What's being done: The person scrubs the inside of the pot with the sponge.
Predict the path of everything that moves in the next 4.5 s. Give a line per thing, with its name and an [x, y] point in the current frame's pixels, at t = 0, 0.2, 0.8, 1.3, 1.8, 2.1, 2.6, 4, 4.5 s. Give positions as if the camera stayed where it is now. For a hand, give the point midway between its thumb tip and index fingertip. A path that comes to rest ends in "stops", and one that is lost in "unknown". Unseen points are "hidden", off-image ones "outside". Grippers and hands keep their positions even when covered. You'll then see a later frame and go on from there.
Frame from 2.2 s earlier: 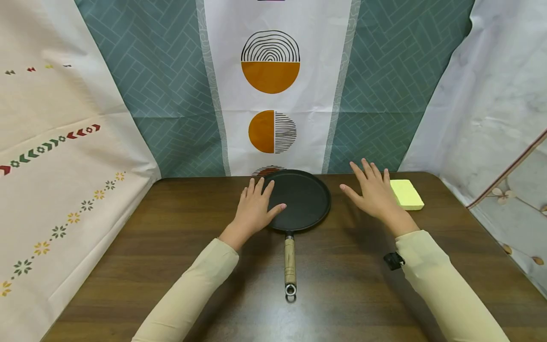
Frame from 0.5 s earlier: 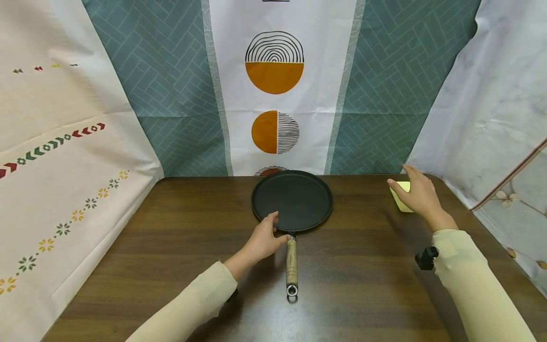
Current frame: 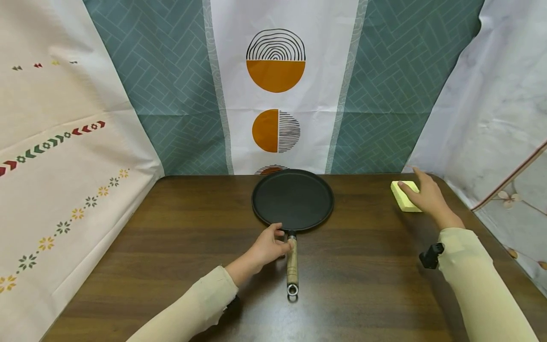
yellow sponge: [407, 196] [407, 196] [407, 196] [407, 196] [406, 194] [406, 195] [404, 194] [377, 184] [363, 182]
left hand: [284, 236] [285, 240] [287, 246] [288, 250] stops
right hand: [406, 175] [409, 176] [408, 183] [407, 190] [404, 193] [403, 194] [402, 193] [374, 183] [361, 182]

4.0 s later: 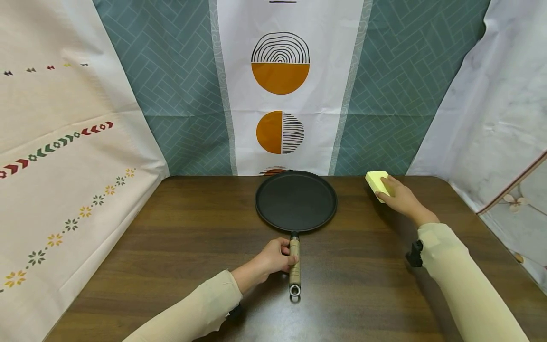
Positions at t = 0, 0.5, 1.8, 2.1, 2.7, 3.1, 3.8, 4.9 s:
yellow sponge: [380, 185] [366, 183] [336, 185] [330, 185] [315, 188] [308, 191] [298, 200] [296, 208]
right hand: [378, 185] [364, 184] [334, 186] [328, 187] [314, 190] [306, 194] [296, 204] [293, 214]

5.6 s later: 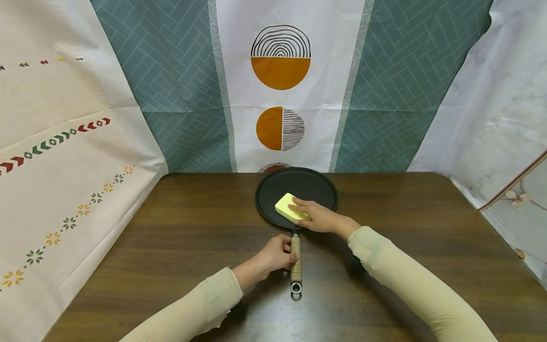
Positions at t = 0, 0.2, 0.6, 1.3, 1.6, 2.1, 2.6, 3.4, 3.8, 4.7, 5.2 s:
yellow sponge: [291, 208] [289, 209] [281, 209] [275, 206] [273, 203] [272, 198] [271, 195] [274, 187] [275, 185] [286, 181] [294, 180]
right hand: [290, 215] [287, 216] [278, 216] [271, 212] [269, 209] [267, 204] [266, 199] [269, 191] [271, 187] [282, 181] [290, 180]

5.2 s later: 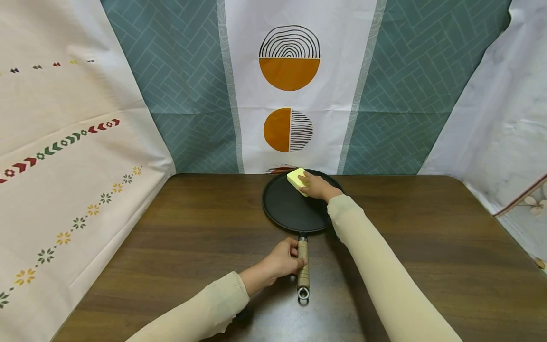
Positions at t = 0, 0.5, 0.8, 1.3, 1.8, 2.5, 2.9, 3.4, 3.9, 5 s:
yellow sponge: [301, 181] [308, 182] [311, 182] [317, 184] [320, 186] [322, 192] [322, 197] [320, 201] [317, 205] [300, 206]
right hand: [297, 181] [304, 182] [308, 182] [314, 185] [316, 187] [318, 194] [319, 199] [316, 205] [312, 209] [295, 211]

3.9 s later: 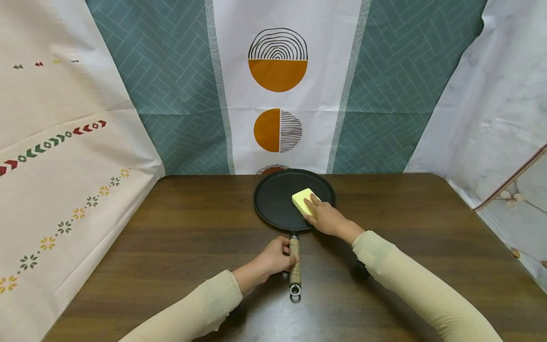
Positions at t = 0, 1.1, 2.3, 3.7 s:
yellow sponge: [307, 203] [291, 205] [351, 185] [362, 194]
right hand: [303, 208] [286, 210] [345, 185] [354, 192]

